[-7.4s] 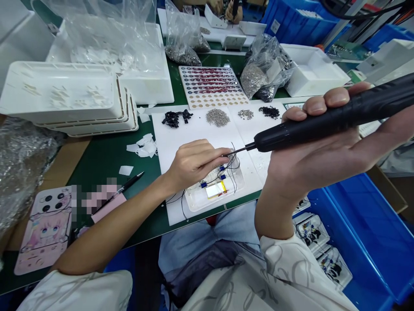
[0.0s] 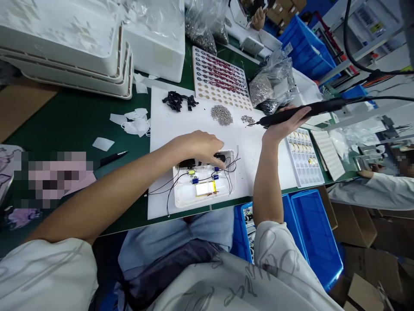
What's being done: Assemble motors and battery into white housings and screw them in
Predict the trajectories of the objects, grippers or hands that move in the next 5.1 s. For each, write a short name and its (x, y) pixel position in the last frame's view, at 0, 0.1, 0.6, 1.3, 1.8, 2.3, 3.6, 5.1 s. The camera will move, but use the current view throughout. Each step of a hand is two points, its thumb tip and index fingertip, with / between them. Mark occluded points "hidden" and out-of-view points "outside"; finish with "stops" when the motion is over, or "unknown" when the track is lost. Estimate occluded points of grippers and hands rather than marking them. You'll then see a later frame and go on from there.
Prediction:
black electric screwdriver: (301, 112) (312, 116) (337, 132) (347, 147) (346, 155) (343, 155) (341, 158) (341, 159)
left hand: (225, 165)/(214, 154) (231, 152)/(220, 143) (245, 147)/(243, 149) (238, 125)/(240, 132) (256, 120)/(240, 140) (257, 120)/(240, 142) (252, 118)/(239, 145) (251, 118)/(240, 145)
right hand: (315, 108)/(305, 105) (333, 115)/(311, 107) (404, 136)/(355, 115) outside/(372, 127) (413, 181)/(391, 134) (406, 181)/(378, 134) (396, 185)/(376, 134) (392, 192)/(394, 135)

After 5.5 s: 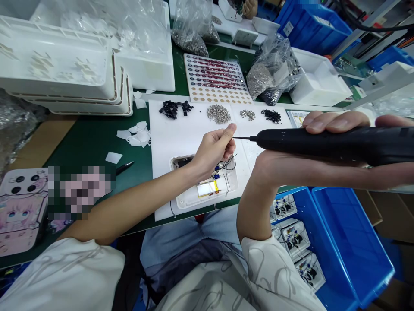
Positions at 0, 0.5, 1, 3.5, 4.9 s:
black electric screwdriver: (336, 143) (315, 168) (302, 184) hidden hidden
left hand: (242, 116)/(233, 147) (252, 135)/(245, 141) (222, 174)/(227, 151) (213, 165)/(233, 141) (214, 165)/(233, 143)

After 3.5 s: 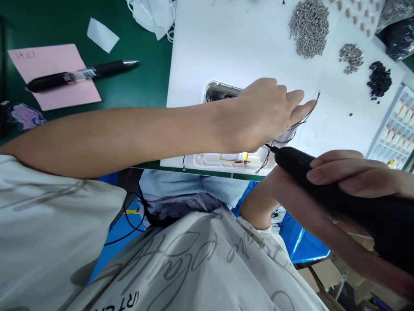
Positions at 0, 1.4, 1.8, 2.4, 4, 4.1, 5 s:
black electric screwdriver: hidden hidden (354, 192) hidden outside outside outside
left hand: (260, 126)/(316, 100) (262, 126)/(315, 102) (260, 130)/(315, 101) (253, 143)/(306, 104) (255, 145)/(303, 105) (257, 147)/(305, 105) unknown

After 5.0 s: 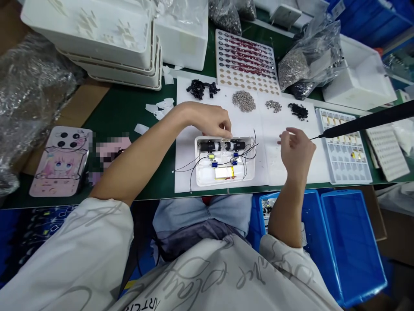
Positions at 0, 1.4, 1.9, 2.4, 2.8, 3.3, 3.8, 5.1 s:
small round component with thin wire: hidden hidden hidden (274, 76) (272, 77) (286, 68) (270, 89) hidden
right hand: (285, 133)/(282, 130) (264, 80)/(272, 76) (268, 82)/(273, 78) (266, 83)/(272, 79) (265, 82)/(271, 76) (285, 63)/(287, 64) (262, 89)/(269, 93) (257, 86)/(254, 87)

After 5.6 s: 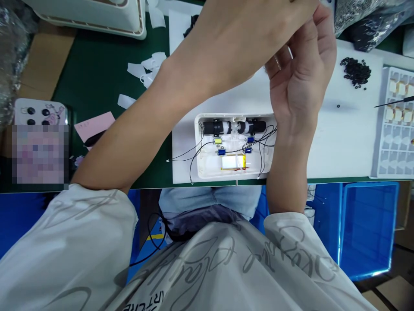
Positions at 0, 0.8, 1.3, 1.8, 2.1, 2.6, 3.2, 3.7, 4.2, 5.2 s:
small round component with thin wire: hidden (284, 92) (258, 127) (248, 126) (248, 126) (244, 130) (242, 121) (241, 117) (240, 117) (242, 114)
left hand: outside/(287, 4) (158, 47)/(155, 60) (156, 56)/(161, 65) (156, 46)/(154, 54) (152, 47)/(155, 31) (157, 43)/(170, 44) (201, 80)/(213, 79) (236, 127)/(242, 118) (235, 121)/(228, 124) (240, 120)/(241, 123)
right hand: (301, 9)/(296, 15) (292, 76)/(280, 77) (263, 135)/(252, 112) (256, 134)/(255, 130) (249, 129)/(249, 135) (249, 130)/(249, 127) (252, 134)/(239, 131) (251, 130)/(245, 132) (250, 128)/(248, 128) (249, 120)/(246, 118)

